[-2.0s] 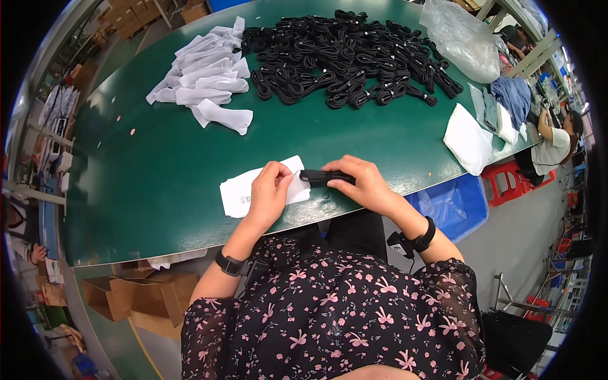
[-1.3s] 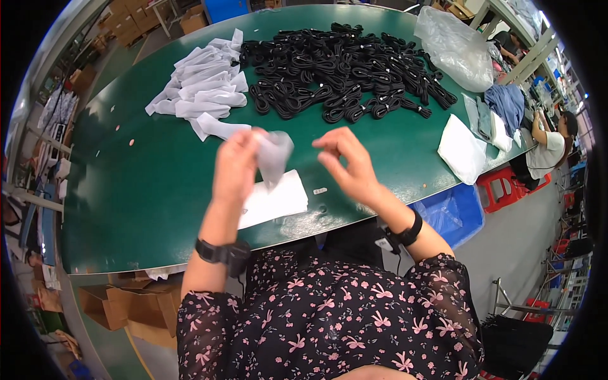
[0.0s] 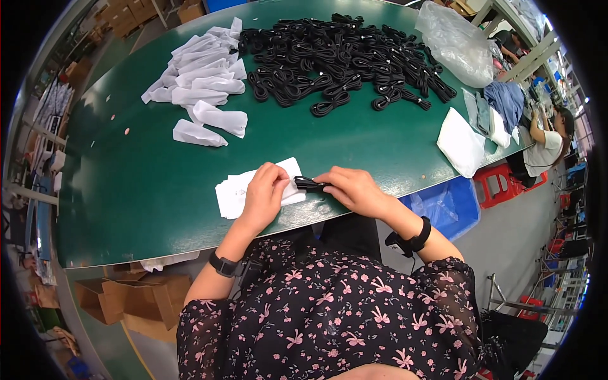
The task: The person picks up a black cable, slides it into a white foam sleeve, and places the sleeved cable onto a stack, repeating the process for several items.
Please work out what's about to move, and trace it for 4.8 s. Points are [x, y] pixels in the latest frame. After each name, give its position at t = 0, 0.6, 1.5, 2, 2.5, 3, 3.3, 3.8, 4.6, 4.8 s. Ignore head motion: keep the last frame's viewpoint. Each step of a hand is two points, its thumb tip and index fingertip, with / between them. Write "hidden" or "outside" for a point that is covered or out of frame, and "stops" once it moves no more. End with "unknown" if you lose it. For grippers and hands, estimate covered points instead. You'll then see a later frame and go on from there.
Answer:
white foam sleeve: [261, 186] [279, 187] [208, 98] [212, 102] stops
coiled black cable: [330, 104] [330, 104] [331, 110] [331, 146] [316, 183] [315, 190] [309, 167] [301, 164] [291, 148] [290, 147]
white foam sleeve: hidden hidden [262, 186] [260, 186] [260, 186] [276, 186] [278, 177] [279, 185] [287, 181] [286, 181]
left hand: [285, 181]/[282, 179] [289, 179]/[288, 175] [237, 119]/[228, 108] [292, 182]/[287, 179] [288, 180]/[285, 179] [287, 182]/[287, 179] [286, 166]/[284, 168] [283, 155]/[285, 156] [280, 138]/[292, 136] [274, 138]/[283, 140]
right hand: [326, 188]/[320, 180] [316, 186]/[311, 174] [333, 119]/[330, 106] [340, 150]/[342, 137] [324, 185]/[320, 175] [315, 194]/[310, 179] [310, 174]/[311, 155] [305, 165]/[301, 149] stops

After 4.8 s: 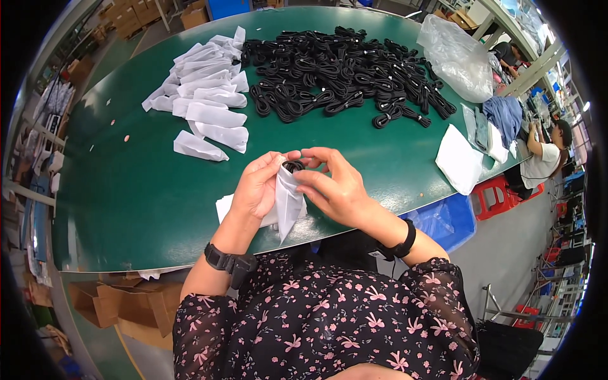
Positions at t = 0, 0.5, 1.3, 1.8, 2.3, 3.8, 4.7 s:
white foam sleeve: [288, 199] [307, 196] [236, 104] stops
coiled black cable: [343, 104] [343, 104] [320, 148] [317, 199] [322, 207] hidden hidden
white foam sleeve: [228, 206] [228, 206] [260, 204] [261, 204] [280, 203] [208, 124] [208, 124]
coiled black cable: hidden hidden [387, 119] [387, 119] [387, 119] [355, 146] [322, 198]
white foam sleeve: hidden hidden hidden hidden hidden [261, 204] [281, 197]
left hand: [277, 157]/[286, 158] [294, 171]/[296, 169] [292, 200]/[287, 197] [288, 197]/[285, 196] [291, 200]/[289, 198] [296, 204]/[292, 199] [298, 200]/[295, 198]
right hand: [304, 185]/[301, 171] [312, 168]/[313, 164] [334, 157]/[334, 146] [333, 202]/[325, 188] [321, 209]/[314, 199] [359, 159]/[359, 141] [320, 208]/[309, 194]

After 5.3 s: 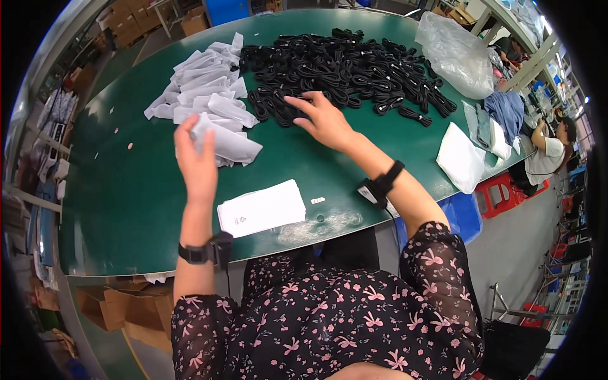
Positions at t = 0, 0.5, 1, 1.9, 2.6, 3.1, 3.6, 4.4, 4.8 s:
white foam sleeve: [228, 142] [216, 142] [216, 142] [216, 142] [216, 142] hidden hidden hidden hidden
coiled black cable: [304, 103] [318, 142] [319, 186] [299, 183] hidden hidden hidden hidden hidden
white foam sleeve: [261, 208] [259, 211] [261, 202] [286, 198] [273, 168] [243, 128] stops
coiled black cable: hidden [316, 120] [316, 120] [316, 120] [316, 120] [322, 143] [321, 200] hidden hidden
white foam sleeve: hidden hidden hidden hidden [267, 209] [256, 208] [260, 207] [239, 160] [228, 143]
coiled black cable: hidden [275, 113] [275, 113] [275, 113] [275, 113] [275, 113] [275, 113] [275, 113] [290, 119]
left hand: [204, 129]/[198, 119] [295, 205]/[290, 205] [284, 191]/[280, 191] [289, 168]/[292, 167] [246, 138]/[255, 135] [295, 203]/[289, 197] [288, 200]/[284, 198] [214, 143]/[217, 140] [279, 197]/[276, 187]
right hand: [301, 116]/[296, 99] [325, 147]/[328, 138] [327, 189]/[327, 181] [309, 187]/[301, 166] [293, 151]/[292, 143] [333, 148]/[337, 137] [339, 206]/[334, 193] [299, 152]/[290, 133] [291, 131]/[294, 120]

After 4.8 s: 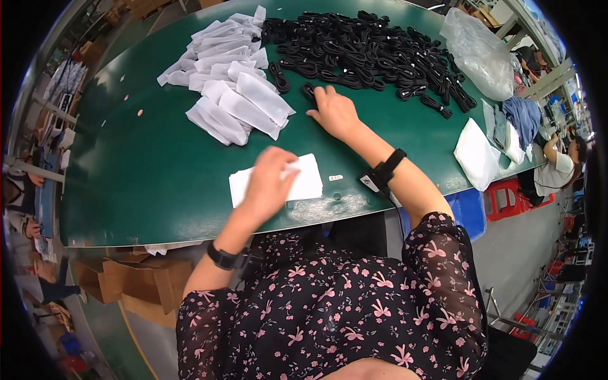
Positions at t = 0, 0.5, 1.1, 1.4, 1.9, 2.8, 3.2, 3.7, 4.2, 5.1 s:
coiled black cable: [312, 96] [339, 165] [340, 180] hidden hidden hidden hidden hidden hidden hidden
white foam sleeve: [275, 181] [272, 181] [306, 184] [290, 146] hidden hidden hidden hidden hidden hidden
coiled black cable: hidden hidden hidden hidden hidden [340, 139] [338, 167] [336, 191] [337, 185] hidden
white foam sleeve: hidden hidden hidden [283, 184] [283, 184] [273, 182] [273, 181] [281, 182] [299, 185] [242, 101]
coiled black cable: hidden hidden hidden hidden hidden [342, 120] [346, 139] [346, 139] [346, 139] [341, 136]
left hand: [296, 173]/[294, 163] [305, 177]/[302, 174] [311, 175]/[309, 172] [277, 128]/[277, 127] [275, 141]/[290, 116] [315, 183]/[313, 177] [305, 177]/[302, 173] [315, 185]/[315, 182] [308, 176]/[306, 173] [267, 130]/[265, 120]
right hand: [311, 108]/[316, 97] [352, 174]/[357, 164] [337, 183]/[332, 169] [327, 142]/[320, 124] [284, 87]/[283, 69] [348, 147]/[350, 135] [352, 171]/[345, 162] [343, 166]/[343, 177] [330, 186]/[329, 175] [346, 154]/[347, 136]

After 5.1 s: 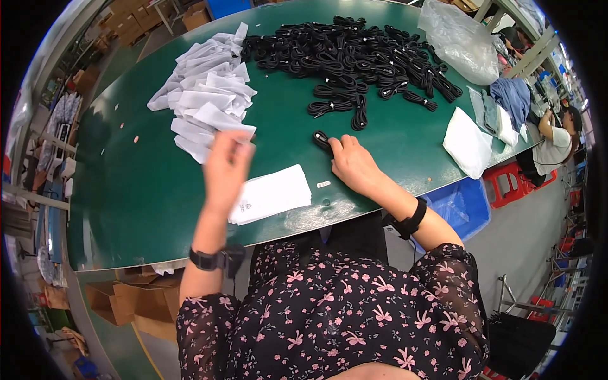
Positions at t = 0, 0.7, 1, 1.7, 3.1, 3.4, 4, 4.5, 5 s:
coiled black cable: [326, 142] [319, 188] [323, 198] hidden hidden hidden hidden hidden hidden
white foam sleeve: [271, 194] [265, 195] [275, 195] [235, 136] [227, 133] [227, 133] hidden hidden hidden
coiled black cable: [359, 112] [359, 112] [359, 112] hidden [321, 196] [290, 169] hidden hidden hidden
white foam sleeve: hidden hidden hidden [266, 195] [283, 195] [283, 181] hidden hidden hidden
coiled black cable: [330, 107] [330, 107] [330, 107] [330, 107] [330, 107] [330, 107] [329, 126] [333, 166] [321, 184]
left hand: [250, 146]/[247, 137] [288, 189]/[284, 188] [300, 194]/[298, 193] [201, 119]/[207, 117] [297, 189]/[294, 188] [279, 169]/[274, 167] [299, 195]/[298, 187] [296, 190]/[292, 189] [291, 186]/[287, 184]
right hand: [333, 160]/[332, 142] [337, 196]/[322, 180] [322, 198]/[318, 185] [331, 135]/[330, 112] [330, 196]/[321, 186] [307, 176]/[298, 161] [339, 139]/[331, 119] [344, 156]/[333, 141] [338, 188]/[336, 175]

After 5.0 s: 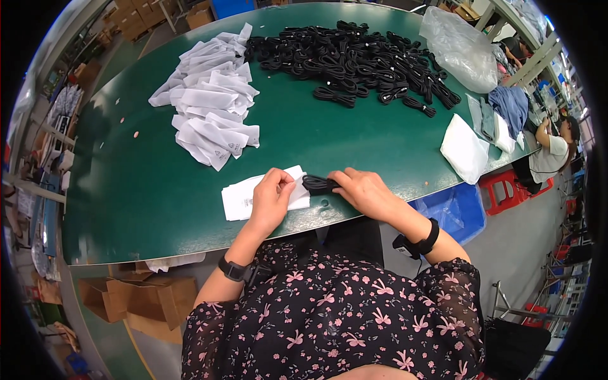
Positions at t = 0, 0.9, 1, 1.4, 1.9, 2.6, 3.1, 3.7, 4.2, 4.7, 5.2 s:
white foam sleeve: [265, 193] [238, 127] [234, 134] [232, 132] [232, 132] [232, 132] hidden hidden hidden hidden hidden
coiled black cable: [334, 97] [334, 97] [334, 97] [336, 127] [325, 186] [320, 178] hidden hidden hidden hidden hidden
white foam sleeve: hidden [266, 193] [266, 193] [264, 194] [265, 192] [290, 184] [237, 123] [232, 133] [232, 133] [232, 133] hidden
coiled black cable: hidden hidden hidden hidden hidden hidden hidden [334, 132] [330, 190] [325, 194] hidden
white foam sleeve: hidden hidden hidden hidden hidden hidden [266, 194] [263, 194] [265, 194] [286, 181] [222, 132]
left hand: [291, 185]/[287, 183] [213, 121]/[217, 113] [215, 123]/[208, 114] [302, 195]/[298, 190] [292, 187]/[289, 185] [296, 178]/[294, 177] [210, 106]/[214, 107] [301, 190]/[300, 183] [292, 187]/[288, 186] [305, 191]/[302, 189] [199, 120]/[193, 113]
right hand: [337, 189]/[336, 176] [338, 110]/[338, 93] [346, 108]/[344, 94] [344, 138]/[352, 128] [341, 194]/[341, 182] [317, 191]/[318, 171] [346, 88]/[350, 75] [352, 136]/[354, 132] [352, 190]/[352, 190] [336, 197]/[331, 188] [350, 150]/[347, 134]

